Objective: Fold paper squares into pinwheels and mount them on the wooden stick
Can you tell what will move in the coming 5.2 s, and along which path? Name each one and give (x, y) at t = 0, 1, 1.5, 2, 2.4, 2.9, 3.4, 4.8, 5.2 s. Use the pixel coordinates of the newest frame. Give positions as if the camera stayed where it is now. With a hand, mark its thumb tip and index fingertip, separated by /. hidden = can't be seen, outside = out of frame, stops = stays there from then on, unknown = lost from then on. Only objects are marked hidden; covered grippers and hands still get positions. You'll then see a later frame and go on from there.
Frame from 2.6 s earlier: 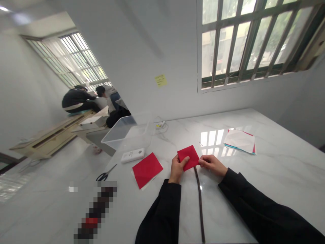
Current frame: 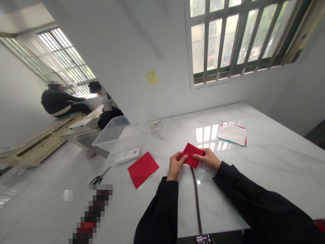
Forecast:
folded red paper square: (192, 155) (186, 155) (181, 154) (182, 154) (182, 153) (184, 154) stops
small metal pin: hidden hidden (195, 141) (194, 145) (193, 149) (194, 146) hidden hidden hidden
left hand: (188, 155)/(187, 154) (186, 154)/(184, 151) (180, 154)/(179, 150) (181, 153)/(180, 150) (181, 153)/(181, 150) (183, 153)/(182, 151) (185, 154)/(184, 152) stops
right hand: (193, 155)/(192, 156) (199, 147)/(200, 145) (196, 141)/(196, 141) (196, 147)/(198, 149) (193, 149)/(195, 151) (195, 145)/(195, 145) (188, 155)/(188, 156) (189, 154)/(188, 155) (189, 154)/(188, 149)

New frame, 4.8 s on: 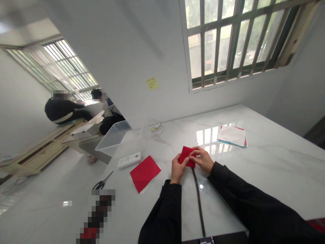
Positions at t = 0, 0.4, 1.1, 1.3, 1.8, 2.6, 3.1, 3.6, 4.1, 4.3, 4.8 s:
folded red paper square: (188, 157) (188, 157) (189, 157) (190, 158) (191, 157) (204, 139) (200, 144) (198, 152) (199, 155) (199, 155) (196, 152)
brown wooden stick: (199, 200) (199, 200) (199, 200) (199, 200) (199, 200) (199, 195) (181, 185) (184, 187) stops
left hand: (189, 157)/(187, 155) (189, 156)/(188, 154) (189, 157)/(188, 155) (190, 157)/(189, 156) (189, 157)/(189, 156) (189, 156)/(185, 151) (187, 152)/(185, 145) (191, 156)/(191, 150) stops
right hand: (190, 157)/(190, 157) (190, 156)/(189, 152) (191, 157)/(191, 144) (191, 157)/(191, 145) (191, 157)/(193, 143) (205, 140)/(204, 139) (201, 145)/(197, 143) (197, 153)/(197, 151) (198, 155)/(200, 153) (198, 155)/(199, 153) (197, 153)/(193, 147)

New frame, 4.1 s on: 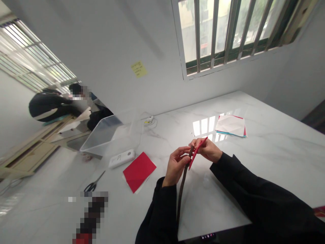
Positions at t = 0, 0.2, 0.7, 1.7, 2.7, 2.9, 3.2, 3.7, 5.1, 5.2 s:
folded red paper square: (196, 151) (196, 151) (192, 148) (198, 134) (199, 132) (177, 124) (181, 124) (189, 127) (194, 129) (195, 131)
brown wooden stick: (181, 190) (181, 191) (181, 189) (182, 173) (183, 169) (178, 162) (180, 162) stops
small metal pin: hidden hidden hidden hidden hidden (177, 124) (182, 124) (190, 127) (195, 129) (196, 131)
left hand: (190, 157)/(190, 150) (191, 158)/(191, 150) (189, 155)/(189, 147) (187, 150)/(188, 146) (190, 152)/(191, 151) (178, 147)/(179, 145) (181, 148)/(181, 145) (185, 150)/(185, 147) (187, 152)/(188, 150) (188, 152)/(188, 151)
right hand: (195, 152)/(197, 149) (195, 152)/(196, 149) (193, 150)/(189, 143) (198, 135)/(197, 133) (200, 132)/(198, 131) (198, 133)/(195, 130) (193, 138)/(187, 135) (198, 133)/(197, 127) (206, 129)/(209, 118) (207, 129)/(210, 117)

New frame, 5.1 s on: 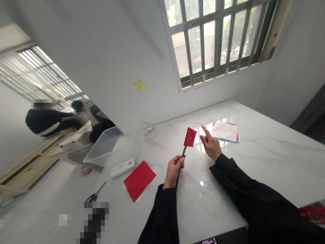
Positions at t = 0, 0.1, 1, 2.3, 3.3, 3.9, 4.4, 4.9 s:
folded red paper square: (190, 137) (191, 138) (189, 137) (185, 136) (195, 141) (185, 136) (195, 143) (184, 135)
small metal pin: (191, 137) (192, 138) (191, 137) (186, 136) (196, 141) (186, 135) stops
right hand: (201, 136)/(203, 126) (202, 136)/(205, 125) (199, 138)/(203, 151) (194, 144)/(196, 153) (207, 136)/(203, 130) (204, 143)/(201, 143) (206, 137)/(205, 123) (207, 144)/(206, 146)

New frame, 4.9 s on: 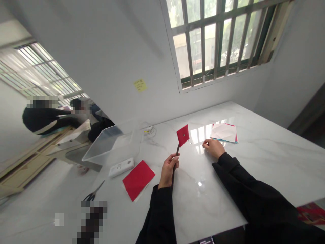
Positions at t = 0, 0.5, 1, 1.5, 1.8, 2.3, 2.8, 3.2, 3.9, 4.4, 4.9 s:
folded red paper square: (183, 135) (192, 142) (184, 136) (189, 140) (190, 140) (189, 139) (191, 141) (189, 140) (190, 140) (188, 140) (180, 133)
small metal pin: (184, 135) (185, 136) (186, 136) (190, 140) (191, 140) (190, 139) (191, 142) (190, 140) (190, 141) (189, 140) (181, 133)
left hand: (178, 156)/(179, 155) (185, 160)/(184, 159) (179, 157)/(181, 155) (183, 159)/(183, 158) (184, 159)/(184, 159) (183, 158)/(183, 158) (184, 159)/(184, 160) (182, 159)/(183, 159) (183, 159)/(183, 159) (183, 159)/(183, 159) (177, 156)/(178, 154)
right hand: (206, 144)/(204, 146) (205, 138)/(206, 124) (196, 150)/(200, 156) (204, 139)/(204, 128) (201, 143)/(198, 135) (200, 151)/(198, 155) (205, 138)/(204, 126) (204, 146)/(199, 144) (204, 140)/(204, 127) (202, 150)/(198, 150) (200, 149)/(197, 150)

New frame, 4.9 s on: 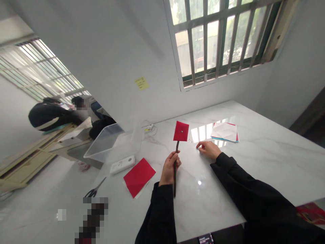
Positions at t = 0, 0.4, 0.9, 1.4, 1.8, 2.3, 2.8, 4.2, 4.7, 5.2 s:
folded red paper square: (181, 131) (174, 133) (176, 136) (169, 150) (171, 152) (179, 156) stops
brown wooden stick: (175, 167) (181, 166) (187, 171) (191, 181) (194, 184) (199, 193) (198, 193) (202, 184) stops
small metal pin: (182, 131) (174, 132) (176, 136) (169, 149) (171, 151) (179, 154) (180, 155) (180, 152) hidden hidden
left hand: (177, 154)/(179, 152) (180, 155)/(179, 152) (176, 153)/(178, 151) (166, 152)/(166, 150) (170, 153)/(169, 152) (177, 154)/(179, 151) stops
right hand: (201, 148)/(197, 148) (186, 165)/(184, 172) (188, 177)/(187, 179) (194, 189)/(195, 190) (187, 178)/(183, 179) (184, 156)/(183, 156) (184, 156)/(183, 156) (185, 152)/(186, 153) stops

